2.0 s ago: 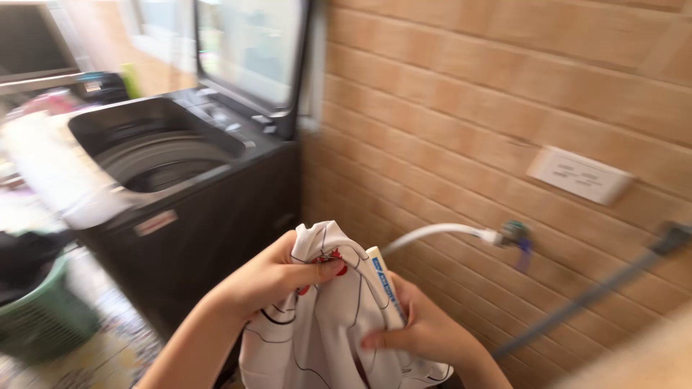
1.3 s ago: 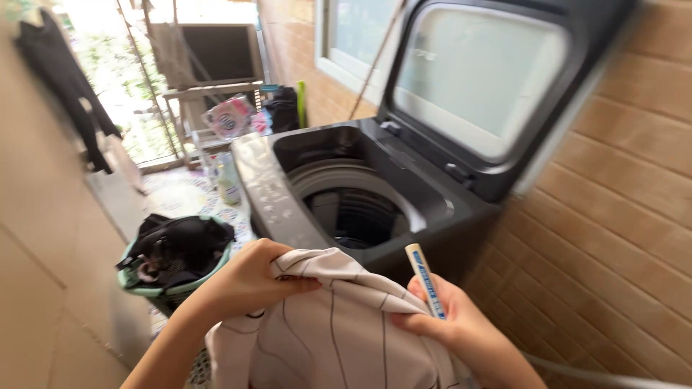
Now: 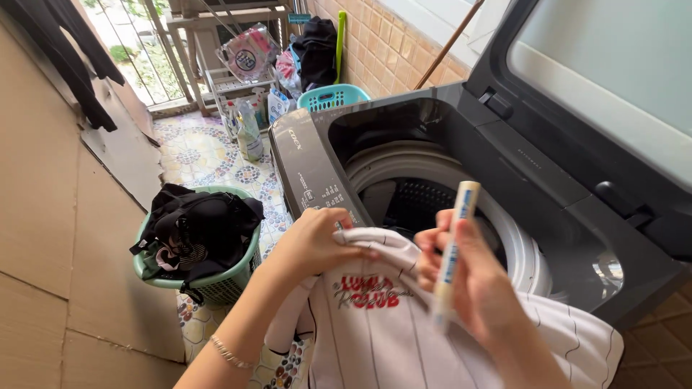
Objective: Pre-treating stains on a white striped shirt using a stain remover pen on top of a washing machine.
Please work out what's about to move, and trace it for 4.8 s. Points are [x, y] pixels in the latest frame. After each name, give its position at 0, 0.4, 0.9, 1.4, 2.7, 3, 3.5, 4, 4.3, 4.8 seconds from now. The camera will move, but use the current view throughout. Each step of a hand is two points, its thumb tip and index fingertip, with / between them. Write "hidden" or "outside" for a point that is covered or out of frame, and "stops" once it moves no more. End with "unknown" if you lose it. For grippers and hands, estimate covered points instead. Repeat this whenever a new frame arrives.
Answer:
white pinstriped shirt: [395, 330] [365, 298] [365, 298] [350, 281] [335, 287] stops
stain remover pen: [454, 251] [404, 220] [400, 200] [400, 214] [397, 245] [398, 243] [394, 243] [398, 236] [390, 243] [393, 239]
translucent white pen cap: [440, 317] [373, 254] [352, 230] [332, 204] [343, 216] stops
left hand: [375, 258]/[347, 239] [353, 243]/[372, 226] [371, 222]/[353, 238] [358, 226]/[328, 224] [357, 259]/[334, 228] [359, 259]/[334, 228] [359, 258]/[334, 227] [358, 259]/[334, 227] [357, 257]/[334, 227] [361, 250]/[334, 227]
right hand: [465, 219]/[439, 228] [418, 209]/[406, 210] [396, 197]/[382, 210] [380, 227]/[376, 217] [370, 267]/[368, 267] [371, 265]/[367, 265] [368, 265]/[366, 263] [371, 255]/[369, 257] [364, 265]/[362, 264] [368, 261]/[365, 261]

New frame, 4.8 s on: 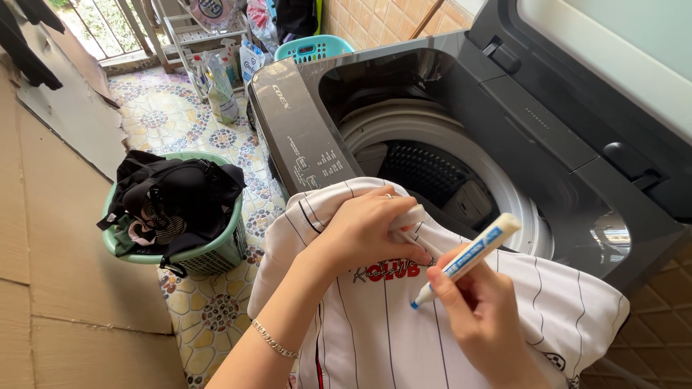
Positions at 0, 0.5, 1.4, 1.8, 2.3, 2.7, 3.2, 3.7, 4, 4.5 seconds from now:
stain remover pen: [467, 258] [501, 260] [500, 294] [489, 282] [499, 262] [471, 264] [457, 281] [472, 270] [468, 268] [488, 266]
right hand: [433, 279]/[429, 277] [453, 274]/[448, 266] [456, 318]/[454, 307] [450, 312]/[445, 303] [460, 277]/[469, 266] [429, 283]/[439, 274] [412, 299]/[428, 297] [425, 285]/[440, 277] [426, 287]/[436, 275] [438, 277]/[452, 274]

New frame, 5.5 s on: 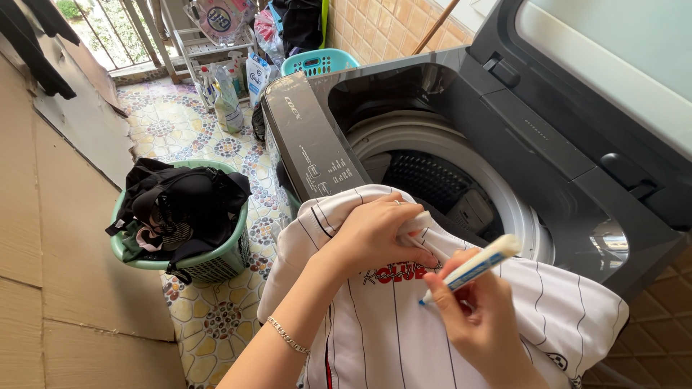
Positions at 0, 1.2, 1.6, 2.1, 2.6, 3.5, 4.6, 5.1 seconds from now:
stain remover pen: [469, 270] [463, 249] [475, 263] [482, 260] [474, 261] [470, 257] [473, 255] [466, 257]
right hand: [427, 285]/[437, 281] [435, 264]/[439, 256] [456, 282]/[464, 260] [459, 281]/[471, 258] [449, 286]/[460, 262] [448, 286]/[454, 255] [448, 282]/[456, 250] [438, 288]/[450, 259]

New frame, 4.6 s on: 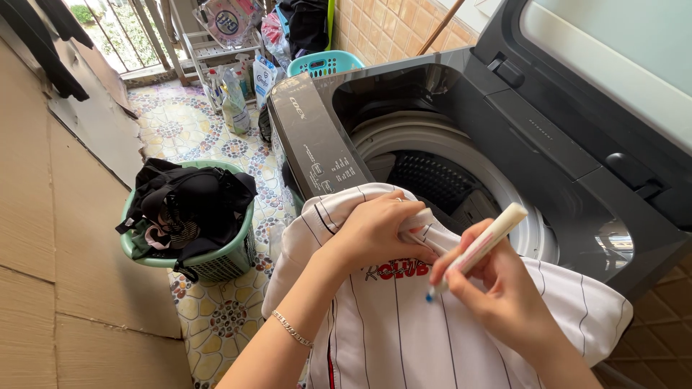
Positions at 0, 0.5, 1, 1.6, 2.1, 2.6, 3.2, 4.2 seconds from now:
white pinstriped shirt: [409, 310] [409, 309] [407, 308] [418, 301] [425, 288] [427, 301] [431, 290] [439, 282]
stain remover pen: [477, 251] [470, 252] [489, 242] [513, 231] [510, 218] [582, 204] [556, 223] [552, 213]
translucent white pen cap: [419, 219] [418, 218] [417, 218] [382, 191] [373, 184] [388, 198] [378, 198] [374, 176]
left hand: [429, 260]/[406, 232] [425, 255]/[410, 227] [431, 261]/[408, 230] [397, 222]/[380, 200] [391, 211]/[379, 195] [399, 242]/[389, 219] [376, 213]/[367, 203] [379, 184]/[365, 179]
right hand: [453, 277]/[460, 246] [442, 282]/[454, 254] [460, 272]/[471, 242] [483, 233]/[478, 215] [464, 240]/[496, 214] [512, 257]/[552, 218] [495, 256]/[532, 235] [492, 238]/[532, 221]

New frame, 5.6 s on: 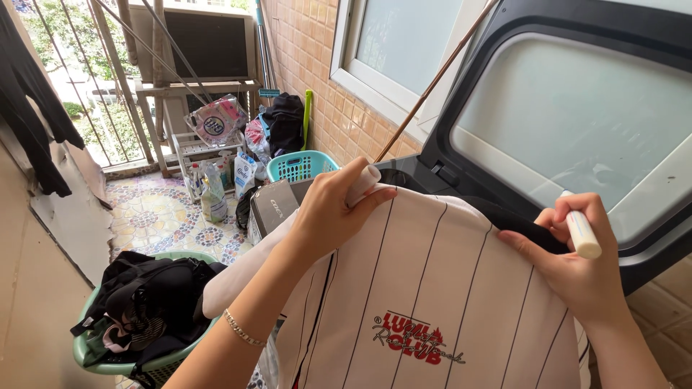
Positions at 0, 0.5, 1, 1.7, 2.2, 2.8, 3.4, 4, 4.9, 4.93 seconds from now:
white pinstriped shirt: [422, 303] [428, 288] [408, 298] [381, 327] [380, 319] [371, 337] [364, 342] stops
stain remover pen: [577, 225] [584, 202] [514, 210] [421, 237] [403, 224] [405, 289] [400, 287] [396, 282] [377, 298] [375, 302]
translucent white pen cap: [364, 182] [368, 159] [361, 173] [309, 223] [333, 239] [365, 261] [367, 264] stops
left hand: [394, 195]/[373, 185] [399, 175]/[372, 165] [379, 183]/[356, 177] [319, 239]/[299, 230] [352, 260]/[347, 242] [376, 291]/[360, 272] [383, 302]/[360, 275] [382, 317]/[360, 278] [372, 304]/[359, 274] [371, 304]/[359, 275]
right hand: [507, 243]/[558, 220] [510, 218]/[564, 193] [469, 231]/[505, 200] [396, 271]/[417, 238] [386, 254]/[400, 226] [383, 296]/[395, 305] [380, 294]/[390, 303] [384, 293]/[390, 300] [365, 311]/[373, 316] [365, 307]/[372, 312]

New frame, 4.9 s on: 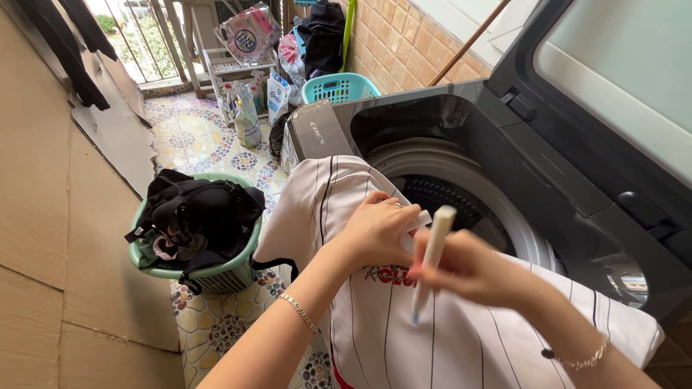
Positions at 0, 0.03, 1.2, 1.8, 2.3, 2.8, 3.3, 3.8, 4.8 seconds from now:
stain remover pen: [431, 263] [428, 267] [437, 244] [455, 259] [468, 247] [455, 248] [445, 260] [440, 257] [432, 275]
left hand: [418, 263]/[405, 229] [417, 263]/[405, 229] [419, 265]/[403, 231] [430, 275]/[406, 233] [426, 274]/[405, 233] [429, 272]/[405, 233] [426, 268]/[404, 232] [417, 260]/[403, 231] [412, 258]/[405, 231]
right hand: [416, 276]/[424, 282] [416, 272]/[423, 278] [426, 254]/[427, 259] [445, 272]/[439, 274] [453, 261]/[454, 265] [442, 255]/[447, 263] [430, 266]/[436, 275] [418, 272]/[433, 276] [411, 295]/[434, 299]

